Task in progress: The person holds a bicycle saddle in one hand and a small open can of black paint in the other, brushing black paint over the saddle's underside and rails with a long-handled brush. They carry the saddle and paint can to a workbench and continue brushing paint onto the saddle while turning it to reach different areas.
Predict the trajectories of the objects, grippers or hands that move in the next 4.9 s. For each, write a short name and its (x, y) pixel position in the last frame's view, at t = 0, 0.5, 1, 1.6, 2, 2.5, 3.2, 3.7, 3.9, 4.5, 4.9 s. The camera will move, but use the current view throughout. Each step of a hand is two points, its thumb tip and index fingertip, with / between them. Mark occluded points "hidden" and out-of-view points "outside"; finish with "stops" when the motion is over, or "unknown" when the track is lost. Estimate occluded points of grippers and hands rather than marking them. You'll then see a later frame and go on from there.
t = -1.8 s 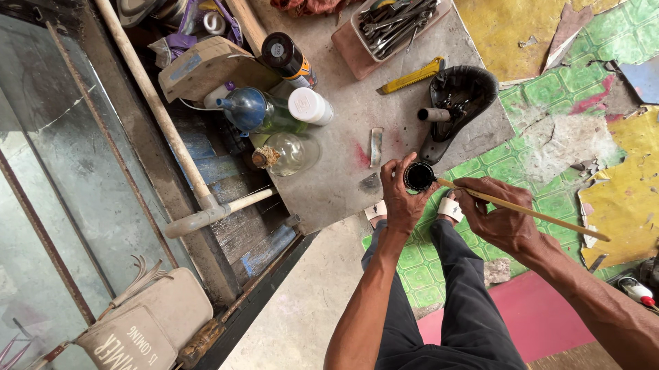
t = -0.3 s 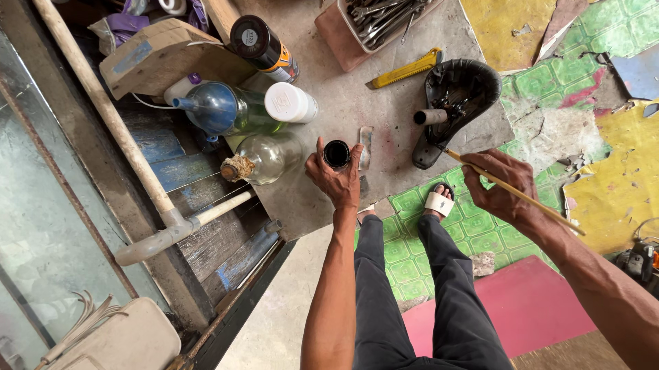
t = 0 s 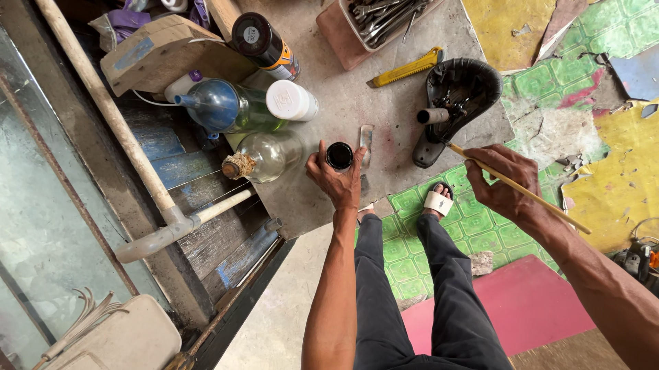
long-handled paintbrush: (515, 186) (509, 187) (511, 187) (544, 224) (570, 230) (547, 184) (540, 158) (546, 165) (558, 178) (547, 172) (556, 164)
black bicycle saddle with seat post: (455, 105) (455, 105) (456, 106) (459, 107) (442, 124) (444, 123) stops
left hand: (369, 143)/(319, 132) (404, 174)/(376, 166) (438, 149)/(415, 144) (433, 150)/(416, 141) (418, 149)/(401, 147) (422, 139)/(401, 129) (429, 140)/(408, 130) (430, 139)/(407, 127) stops
right hand: (469, 161)/(466, 151) (463, 160)/(460, 154) (468, 159)/(467, 151) (496, 178)/(498, 171) (515, 180)/(518, 174) (485, 157)/(481, 149) (491, 145)/(484, 137) (487, 150)/(483, 143) (497, 153)/(493, 145) (491, 145)/(488, 140) (498, 139)/(496, 132)

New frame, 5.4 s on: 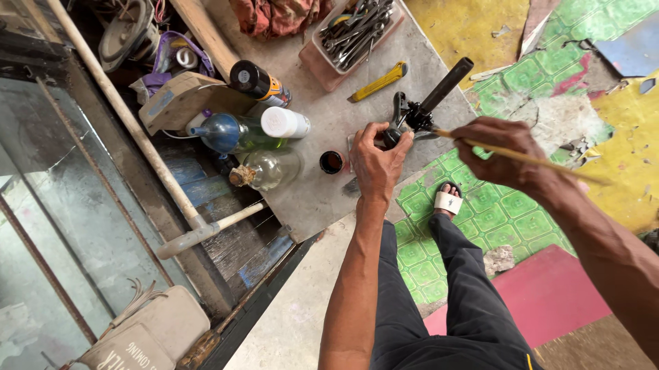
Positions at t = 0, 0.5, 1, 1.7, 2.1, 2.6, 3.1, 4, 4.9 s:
long-handled paintbrush: (515, 155) (521, 150) (545, 150) (367, 135) (369, 136) (376, 136) (449, 104) (507, 135) (492, 121)
black bicycle saddle with seat post: (413, 119) (412, 119) (415, 122) (420, 121) (422, 119) (426, 121) (412, 136) (400, 115) (410, 121)
left hand: (411, 135)/(387, 127) (410, 136)/(387, 129) (416, 143)/(393, 137) (436, 165)/(412, 158) (441, 164)/(418, 156) (438, 165)/(418, 154) (417, 161)/(397, 153) (385, 123)/(369, 120) (409, 138)/(385, 129)
right hand: (458, 141)/(452, 135) (467, 130)/(463, 126) (474, 130)/(477, 121) (355, 151)/(353, 147) (359, 148)/(356, 145) (362, 146)/(358, 144) (428, 108)/(428, 113) (454, 125)/(453, 117) (450, 128)/(446, 125)

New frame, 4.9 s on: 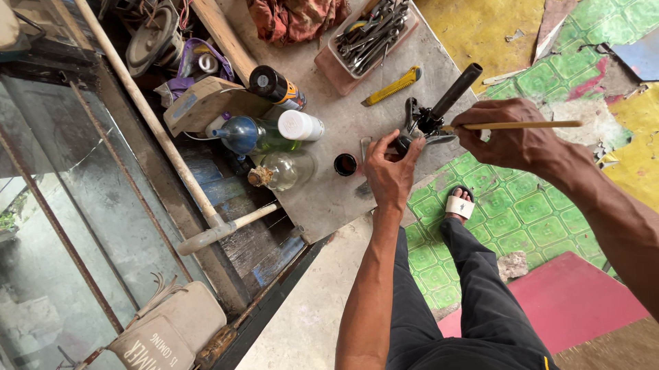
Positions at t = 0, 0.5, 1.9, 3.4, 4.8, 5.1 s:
long-handled paintbrush: (507, 125) (542, 151) (504, 165) (554, 152) (516, 190) (497, 200)
black bicycle saddle with seat post: (423, 124) (424, 124) (417, 125) (445, 150) (407, 144) (404, 153)
left hand: (422, 141)/(398, 133) (423, 140)/(399, 132) (408, 142)/(390, 136) (473, 189)/(451, 177) (389, 182)/(376, 175) (389, 193)/(374, 185)
right hand: (463, 132)/(459, 129) (483, 133)/(480, 130) (459, 145)/(458, 139) (499, 143)/(505, 143) (467, 166)/(467, 154) (450, 181)/(450, 168)

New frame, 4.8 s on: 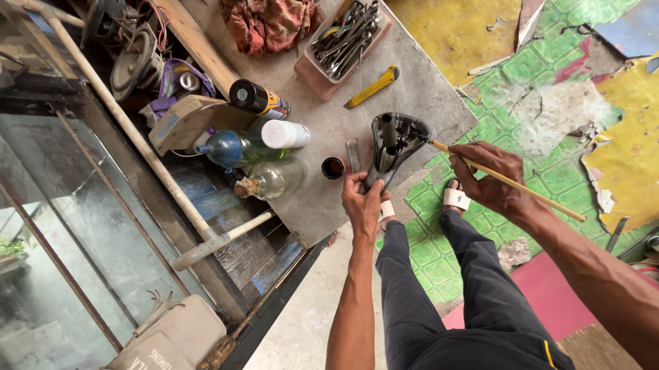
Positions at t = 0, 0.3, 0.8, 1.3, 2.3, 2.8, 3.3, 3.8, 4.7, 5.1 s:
long-handled paintbrush: (502, 179) (485, 190) (475, 199) (499, 164) (495, 137) (490, 136) (495, 137) (497, 134) (512, 136) (503, 141)
black bicycle saddle with seat post: (394, 142) (393, 150) (391, 154) (396, 160) (402, 165) (406, 165) (410, 164) (409, 164) (410, 163) (414, 162)
left hand: (380, 181)/(368, 175) (381, 192)/(367, 184) (380, 197)/(367, 189) (389, 198)/(377, 180) (386, 201)/(376, 185) (387, 200)/(378, 183) stops
right hand: (452, 159)/(451, 147) (438, 175)/(437, 162) (435, 184)/(434, 173) (469, 165)/(464, 161) (453, 152)/(451, 158) (449, 156)/(448, 162) (456, 156)/(455, 160) (458, 148)/(458, 153) (463, 150)/(462, 156) (458, 156)/(459, 159)

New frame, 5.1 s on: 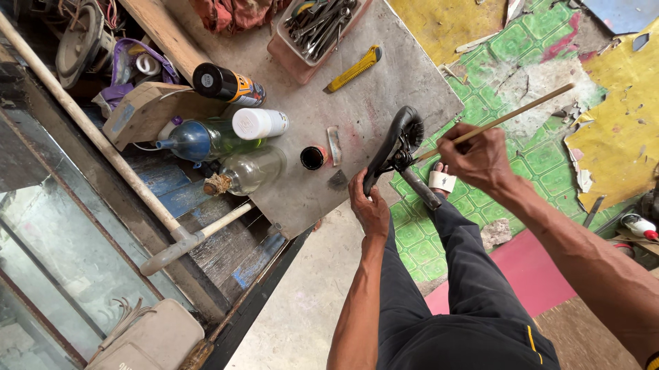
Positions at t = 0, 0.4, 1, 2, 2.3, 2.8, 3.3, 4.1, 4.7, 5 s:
long-handled paintbrush: (489, 125) (488, 132) (360, 125) (364, 124) (419, 77) (531, 141) (498, 149) (481, 149) (496, 132) (516, 117)
black bicycle saddle with seat post: (398, 147) (401, 145) (416, 115) (415, 111) (408, 136) (385, 136) (384, 133) (385, 129) stops
left hand: (372, 190)/(365, 168) (374, 183)/(367, 164) (393, 167)/(378, 150) (401, 161)/(383, 142) (399, 164)/(383, 147) (390, 151)/(373, 145) (399, 148)/(369, 135) (403, 142)/(371, 131) stops
right hand: (443, 142)/(444, 144) (449, 142)/(449, 144) (337, 142)/(335, 140) (346, 139)/(348, 134) (397, 89)/(397, 92) (505, 134)/(500, 131) (443, 133)/(445, 126) (430, 134)/(430, 128) (443, 118)/(441, 117) (458, 97)/(452, 99)

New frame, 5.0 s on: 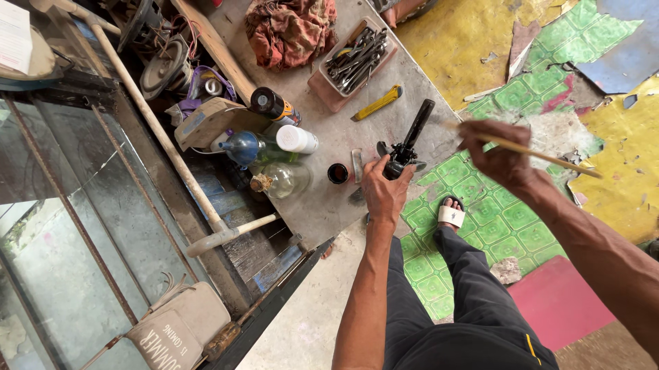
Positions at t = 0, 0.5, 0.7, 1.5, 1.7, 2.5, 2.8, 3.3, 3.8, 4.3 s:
long-handled paintbrush: (517, 148) (518, 135) (506, 135) (483, 158) (507, 154) (494, 162) (525, 147) (499, 150) (518, 131) (508, 149)
right hand: (466, 130)/(461, 132) (469, 113)/(463, 119) (458, 123)/(454, 126) (448, 143)/(446, 142) (455, 143)/(452, 143) (453, 156)/(446, 154) (470, 135)/(464, 136) (457, 142)/(452, 141) (470, 117)/(467, 116) (461, 142)/(457, 139)

